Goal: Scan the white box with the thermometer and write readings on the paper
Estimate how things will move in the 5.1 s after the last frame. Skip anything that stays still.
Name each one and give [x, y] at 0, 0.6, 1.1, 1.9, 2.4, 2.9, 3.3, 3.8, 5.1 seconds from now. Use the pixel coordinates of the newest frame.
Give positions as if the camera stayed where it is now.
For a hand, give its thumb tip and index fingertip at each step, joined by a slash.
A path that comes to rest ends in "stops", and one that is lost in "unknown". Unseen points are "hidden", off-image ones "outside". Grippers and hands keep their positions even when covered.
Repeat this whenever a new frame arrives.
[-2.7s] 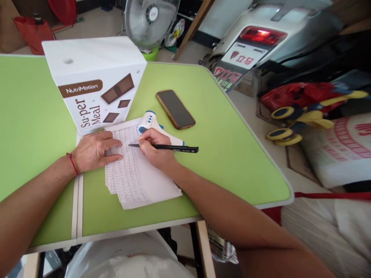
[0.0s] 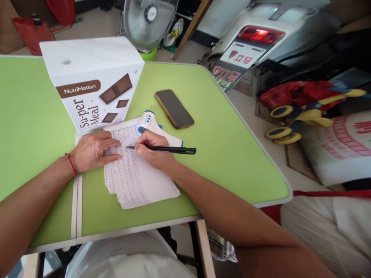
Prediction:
black pen: [162, 148] [162, 148] [163, 148] [168, 147] [141, 165] stops
white NutriMotion box: [94, 85] [94, 85] [94, 85] [94, 85] [94, 85] [105, 95] [112, 102] [108, 99] [108, 100]
white and blue infrared thermometer: [155, 127] [155, 127] [155, 127] [155, 127] [155, 127] [151, 128] [137, 143] [134, 144] [133, 145]
left hand: [122, 156]/[119, 146] [122, 155]/[119, 146] [122, 155]/[119, 146] [122, 155]/[119, 146] [93, 118]/[50, 84] unknown
right hand: [137, 146]/[140, 149] [137, 146]/[141, 148] [138, 145]/[140, 148] [139, 140]/[142, 143] [137, 149]/[126, 152] [154, 137]/[153, 128] [126, 158]/[128, 153] [124, 156]/[125, 154] [122, 156]/[124, 157]

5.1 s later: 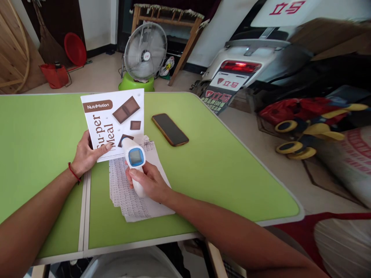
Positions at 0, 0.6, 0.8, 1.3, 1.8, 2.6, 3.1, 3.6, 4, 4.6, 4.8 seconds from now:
black pen: [146, 179] [146, 179] [146, 179] [146, 179] [146, 179] [162, 163] stops
white NutriMotion box: [115, 124] [115, 124] [113, 120] [108, 118] [107, 116] stops
white and blue infrared thermometer: [134, 161] [134, 162] [137, 161] [149, 147] [153, 147] stops
left hand: [112, 145]/[102, 135] [113, 146]/[101, 134] [111, 146]/[99, 132] [107, 143]/[93, 125] [107, 142]/[79, 115] [127, 171]/[124, 162] stops
right hand: [127, 171]/[129, 172] [128, 173]/[128, 172] [133, 171]/[132, 172] [147, 153]/[151, 150] [137, 171]/[142, 166] [139, 155]/[137, 156] [138, 160]/[138, 161] stops

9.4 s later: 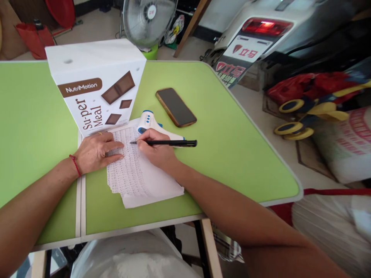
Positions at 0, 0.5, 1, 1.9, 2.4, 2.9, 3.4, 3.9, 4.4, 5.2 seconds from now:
black pen: [163, 143] [163, 144] [161, 146] [162, 145] [162, 145] [164, 142] [164, 143] [145, 158] [143, 161] [143, 161]
white NutriMotion box: [97, 86] [97, 86] [97, 86] [97, 86] [97, 86] [97, 86] [97, 86] [97, 86] [96, 91] [111, 102]
white and blue infrared thermometer: [155, 127] [155, 127] [155, 127] [155, 127] [155, 127] [155, 127] [155, 127] [155, 127] [150, 127] [142, 142]
left hand: [123, 155]/[122, 147] [124, 156]/[122, 147] [124, 156]/[123, 147] [124, 156]/[122, 147] [124, 155]/[122, 147] [124, 156]/[122, 147] [123, 156]/[122, 147] [111, 138]/[107, 128] [98, 126]/[89, 100] [108, 128]/[94, 115]
right hand: [139, 142]/[140, 145] [137, 144]/[138, 147] [136, 146]/[138, 148] [138, 145]/[139, 147] [137, 145]/[139, 147] [138, 144]/[140, 146] [139, 145]/[141, 147] [139, 144]/[129, 146] [155, 138]/[155, 127] [128, 156]/[130, 156]

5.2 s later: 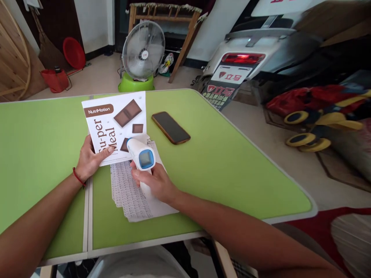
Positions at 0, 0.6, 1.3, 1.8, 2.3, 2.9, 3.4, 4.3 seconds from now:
black pen: [146, 177] [146, 177] [146, 177] [146, 177] [146, 177] [166, 171] [165, 163] [163, 165]
white NutriMotion box: [116, 127] [117, 128] [120, 127] [106, 118] [108, 117] stops
white and blue infrared thermometer: [142, 159] [140, 163] [141, 161] [151, 145] [157, 147] stops
left hand: [114, 148]/[103, 137] [116, 151]/[105, 137] [115, 150]/[105, 136] [105, 144]/[91, 127] [101, 141]/[78, 121] [130, 176]/[127, 165] stops
right hand: [132, 171]/[134, 172] [130, 174]/[131, 173] [130, 171]/[128, 170] [150, 155]/[150, 149] [144, 161]/[145, 154] [147, 158]/[147, 155] [140, 162]/[142, 163] [141, 164]/[142, 166]

